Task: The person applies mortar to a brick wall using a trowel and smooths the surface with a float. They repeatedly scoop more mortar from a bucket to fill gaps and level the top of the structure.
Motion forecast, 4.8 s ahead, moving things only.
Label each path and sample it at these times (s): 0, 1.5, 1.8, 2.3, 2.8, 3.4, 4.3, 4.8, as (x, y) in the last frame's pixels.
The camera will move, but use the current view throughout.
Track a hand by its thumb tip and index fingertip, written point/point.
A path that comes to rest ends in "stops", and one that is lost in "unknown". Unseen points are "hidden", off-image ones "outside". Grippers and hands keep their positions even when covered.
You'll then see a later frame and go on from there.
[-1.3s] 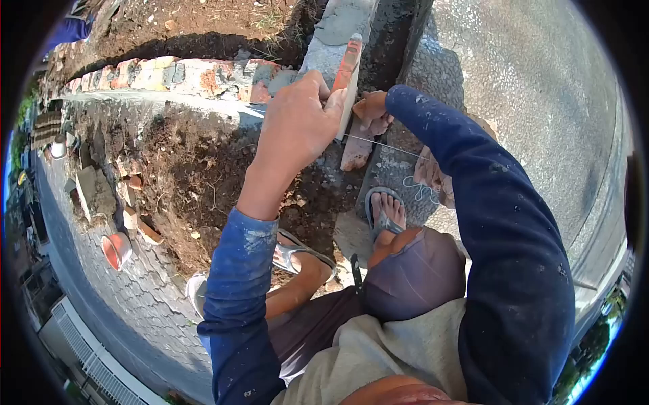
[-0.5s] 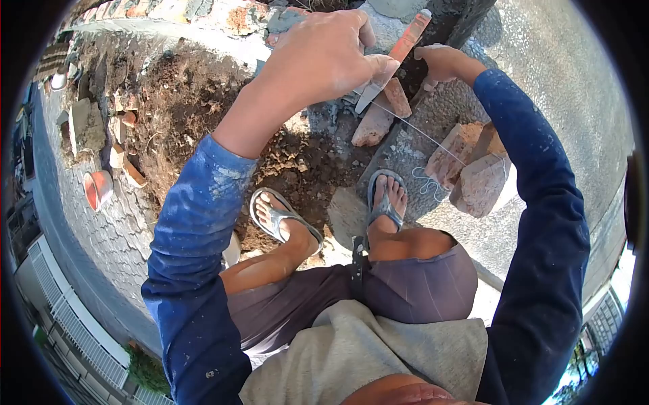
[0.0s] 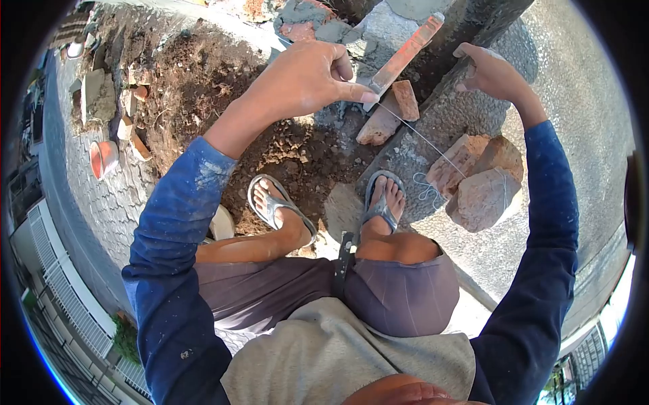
gray mortar bucket: (220, 224) (220, 224) (203, 224) (204, 216) (210, 207) (225, 203) (221, 209) (219, 211)
pointed trowel with wooden handle: hidden hidden (221, 172) (221, 172) (221, 172) (255, 165) (322, 192) (371, 145)
rectangular plastering float: hidden (170, 256) (185, 256) (188, 248) (160, 179) (172, 177) stops
mortar-stained wooden board: (404, 61) (313, 130) stops
left hand: (370, 100)/(337, 83) (182, 262)/(167, 272) (180, 263)/(192, 258) (177, 261)/(188, 256) (168, 254)/(174, 248) (172, 249)/(174, 247) (167, 239)/(170, 236) (165, 238)/(170, 234)
right hand: (466, 85)/(459, 52) (180, 261)/(160, 235) (198, 264)/(184, 254) (176, 238)/(168, 233) (150, 173)/(148, 153) (224, 249)/(220, 234) (293, 236)/(291, 214) (327, 189)/(330, 187)

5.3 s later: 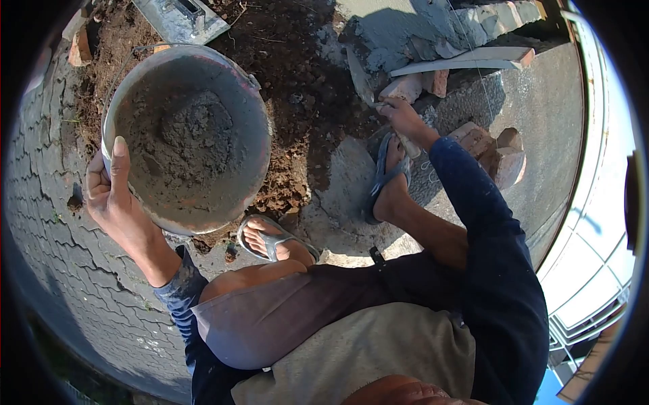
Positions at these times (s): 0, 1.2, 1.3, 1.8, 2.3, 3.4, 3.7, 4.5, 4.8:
pointed trowel with wooden handle: (375, 101) (398, 106) (419, 89) (333, 58) (308, 148) (418, 99) (421, 101) (417, 99) (415, 117)
left hand: (118, 141)/(121, 142) (116, 139)/(121, 141) (117, 139)/(121, 142) (146, 131)/(144, 135) (145, 125)/(143, 123) (133, 132)/(134, 128) (133, 131)/(134, 129) (129, 136)/(130, 135) (127, 133)/(131, 133)
right hand: (383, 108)/(382, 104) (413, 109)/(409, 120) (424, 100)/(424, 108) (348, 92)/(328, 73) (340, 167)/(338, 147) (423, 112)/(427, 118) (423, 118)/(425, 124) (415, 131)/(427, 123) (426, 129)/(424, 138)

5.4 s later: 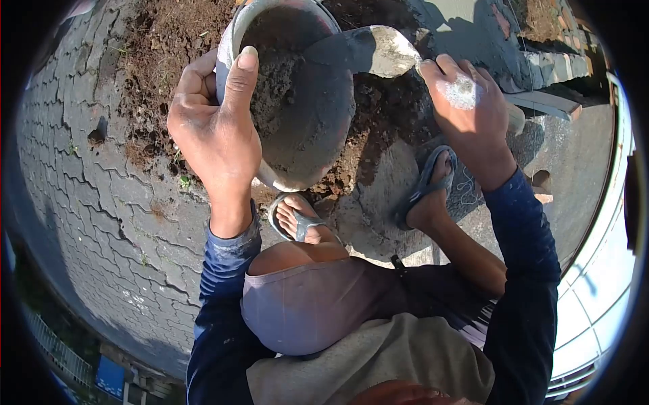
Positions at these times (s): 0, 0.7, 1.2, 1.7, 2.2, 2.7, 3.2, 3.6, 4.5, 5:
gray mortar bucket: (287, 93) (308, 84) (309, 85) (302, 87) (299, 85) (297, 84) (285, 87) (298, 87) (304, 81) (297, 84)
pointed trowel with wooden handle: (404, 57) (386, 142) (483, 124) (490, 124) (502, 134) (494, 143) (421, 90) (351, 76) (471, 108) (477, 121)
left hand: (249, 51)/(236, 55) (256, 38)/(242, 46) (249, 41)/(239, 50) (243, 44)/(232, 48) (236, 43)/(231, 55) (231, 45)/(227, 57) (227, 50)/(223, 54) (263, 44)/(251, 52) (249, 39)/(237, 45) (236, 47)/(227, 48)
right hand: (437, 88)/(433, 70) (426, 171)/(429, 159) (490, 143)/(488, 150) (495, 141)/(496, 145) (495, 158)/(506, 160) (507, 158)/(499, 163) (456, 126)/(460, 107) (363, 104)/(365, 101) (476, 134)/(476, 133) (466, 135)/(481, 128)

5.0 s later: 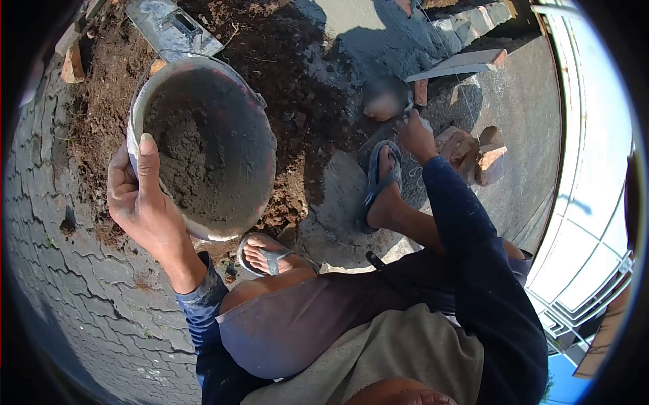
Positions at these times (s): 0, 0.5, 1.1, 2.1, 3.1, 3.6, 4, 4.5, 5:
gray mortar bucket: (202, 148) (198, 150) (191, 149) (185, 155) (190, 152) (185, 155) stops
pointed trowel with wooden handle: (404, 106) (422, 98) (442, 96) (409, 101) (422, 112) (392, 121) (404, 105) (393, 97) (410, 104)
left hand: (142, 137)/(140, 135) (138, 142)/(136, 142) (135, 141)/(134, 141) (129, 148)/(133, 145) (131, 145)/(132, 142) (129, 148)/(130, 145) stops
right hand: (397, 124)/(410, 112) (415, 122)/(428, 115) (435, 122)/(441, 123) (406, 122)/(418, 116) (413, 127)/(412, 133) (388, 143)/(400, 141) (405, 123)/(417, 121) (393, 119)/(401, 114) (417, 128)/(424, 123)

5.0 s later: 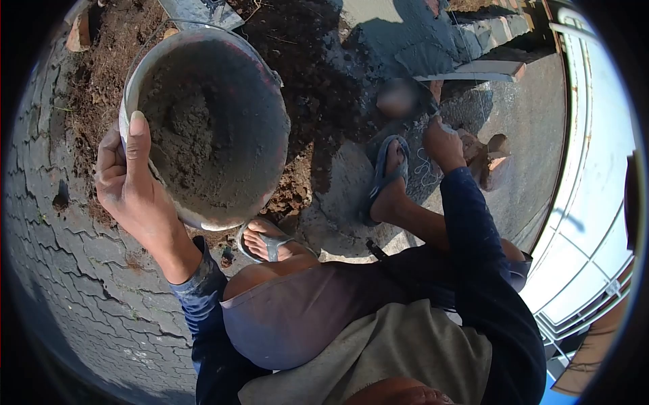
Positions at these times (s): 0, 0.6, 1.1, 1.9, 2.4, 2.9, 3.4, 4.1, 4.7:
gray mortar bucket: (205, 129) (207, 126) (208, 125) (206, 127) (191, 136) (156, 152) (504, 65) stops
pointed trowel with wooden handle: (427, 102) (429, 95) (420, 89) (458, 99) (471, 132) (457, 107) (376, 129) (365, 121) (365, 110)
left hand: (134, 115)/(138, 113) (133, 115)/(136, 113) (132, 118)/(138, 115) (133, 116)/(137, 113) (109, 134)/(118, 131) (90, 173)/(75, 174) (480, 69)/(472, 2) (533, 92)/(540, 86) (512, 35)/(501, 7)
right hand: (431, 127)/(438, 123) (433, 117)/(437, 113) (418, 112)/(428, 108) (448, 122)/(458, 127) (465, 154)/(466, 162) (485, 157)/(483, 135) (394, 120)/(390, 118) (375, 111)/(373, 112) (381, 112)/(377, 109)

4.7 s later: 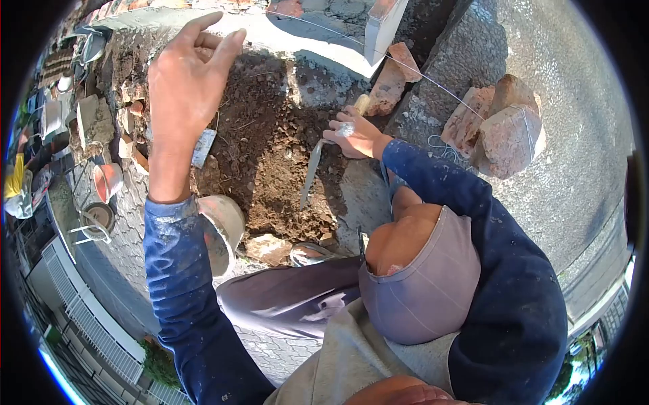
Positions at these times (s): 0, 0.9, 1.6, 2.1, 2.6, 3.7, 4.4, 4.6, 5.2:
pointed trowel with wooden handle: (320, 147) (328, 148) (326, 147) (328, 148) (336, 137) (324, 143) (322, 151) (330, 143) (395, 105)
left hand: (241, 36)/(217, 20) (168, 197)/(147, 188) (383, 7)/outside (385, 5)/outside (385, 5)/outside (385, 5)/outside (385, 4)/outside (385, 5)/outside (390, 3)/outside
right hand: (339, 138)/(334, 137) (343, 133)/(335, 131) (335, 132)/(337, 136) (339, 128)/(340, 130) (347, 121)/(347, 124) (345, 125)/(335, 122) (344, 124)/(334, 121) (355, 140)/(345, 136) (394, 129)/(401, 120)

